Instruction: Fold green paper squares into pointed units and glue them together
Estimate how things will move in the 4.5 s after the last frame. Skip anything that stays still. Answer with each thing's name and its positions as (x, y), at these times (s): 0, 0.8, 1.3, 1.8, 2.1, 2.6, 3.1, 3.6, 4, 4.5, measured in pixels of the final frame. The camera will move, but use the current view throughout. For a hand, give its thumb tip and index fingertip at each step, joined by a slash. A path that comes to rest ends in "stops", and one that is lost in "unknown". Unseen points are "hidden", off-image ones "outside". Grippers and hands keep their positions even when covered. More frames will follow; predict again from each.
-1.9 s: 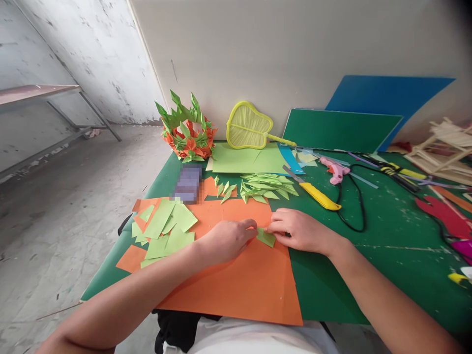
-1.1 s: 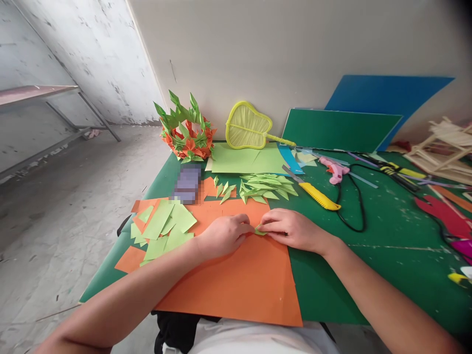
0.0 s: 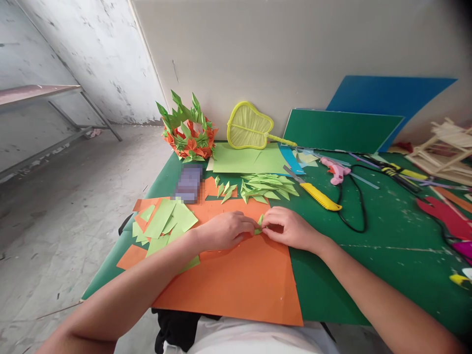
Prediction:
left hand: (250, 234)/(255, 239) (246, 234)/(255, 238) (249, 235)/(260, 237) (243, 235)/(254, 242) (247, 235)/(260, 238) (249, 236)/(256, 240) (255, 244)/(267, 239) (264, 257)/(272, 243) (267, 262)/(272, 242) (266, 260)/(269, 241)
right hand: (265, 229)/(264, 232) (263, 228)/(266, 230) (265, 228)/(266, 230) (263, 227)/(266, 230) (264, 228)/(265, 230) (271, 224)/(271, 227) (275, 215)/(269, 218) (270, 220)/(269, 224) (268, 222)/(262, 218) (267, 224)/(265, 229)

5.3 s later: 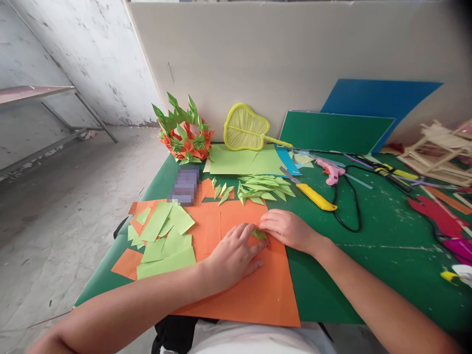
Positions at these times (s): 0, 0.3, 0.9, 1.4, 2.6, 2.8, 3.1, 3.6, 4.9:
left hand: (263, 261)/(265, 243) (263, 261)/(265, 242) (263, 263)/(267, 242) (254, 240)/(255, 241) (245, 235)/(259, 237) stops
right hand: (263, 227)/(258, 233) (264, 229)/(259, 233) (266, 233)/(261, 238) (268, 237)/(256, 231) (268, 230)/(260, 234) (268, 230)/(259, 234) (269, 229)/(260, 234) (263, 234)/(261, 235) (262, 227)/(265, 232)

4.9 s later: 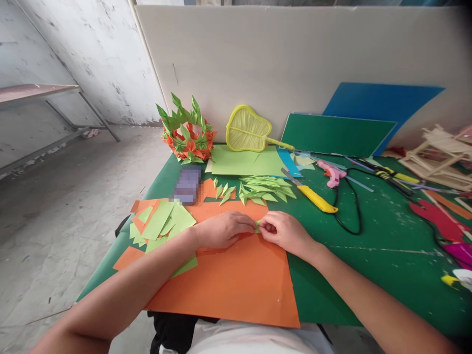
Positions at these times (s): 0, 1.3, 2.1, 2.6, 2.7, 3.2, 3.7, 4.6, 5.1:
left hand: (245, 233)/(260, 237) (249, 237)/(259, 238) (246, 235)/(259, 237) (243, 236)/(259, 238) (243, 236)/(259, 238) (247, 238)/(260, 239) (248, 239)/(258, 241) (249, 239)/(259, 234) (247, 243)/(261, 234)
right hand: (263, 228)/(266, 232) (275, 228)/(266, 240) (262, 226)/(262, 231) stops

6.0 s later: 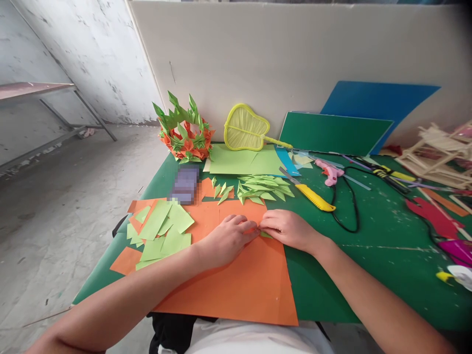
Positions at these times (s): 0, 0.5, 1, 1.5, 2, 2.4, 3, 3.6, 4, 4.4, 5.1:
small green folded paper piece: (263, 233) (262, 233) (262, 232) (259, 230) (259, 229) (258, 230) stops
right hand: (262, 227)/(259, 233) (265, 229)/(263, 236) (272, 227)/(271, 234) (264, 227)/(264, 230) (264, 228)/(264, 230) (265, 229)/(262, 230) (262, 227)/(260, 233) (263, 227)/(263, 235) (262, 228)/(260, 233) (262, 227)/(256, 231) (262, 230)/(260, 236)

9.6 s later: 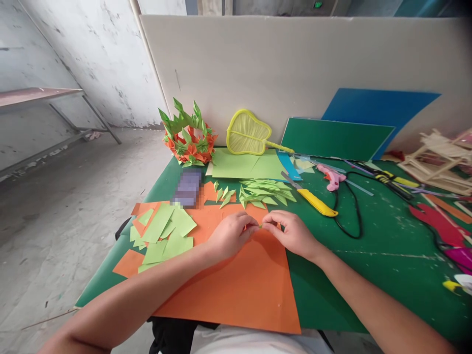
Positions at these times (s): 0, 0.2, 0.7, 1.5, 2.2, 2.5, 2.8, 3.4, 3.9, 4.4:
small green folded paper piece: (260, 226) (259, 229) (225, 189) hidden hidden hidden hidden hidden hidden hidden
bunch of pointed green paper units: (265, 188) (265, 188) (265, 188) (265, 188) (274, 184) (276, 179) (281, 175) (270, 134) (258, 147) (270, 157)
left hand: (254, 227)/(255, 231) (252, 228)/(255, 234) (221, 197)/(226, 195) (246, 215)/(256, 204) (266, 194)/(270, 180) (268, 191)/(269, 175) (267, 179)/(269, 178) (259, 149)/(254, 154) (246, 159)/(243, 161) (254, 164)/(261, 156)
right hand: (264, 223)/(266, 231) (262, 225)/(265, 235) (282, 205)/(276, 196) (282, 191)/(264, 180) (284, 195)/(272, 182) (284, 183)/(276, 179) (284, 182)/(280, 172) (327, 180)/(335, 179) (307, 178)/(311, 170) (321, 184)/(323, 177)

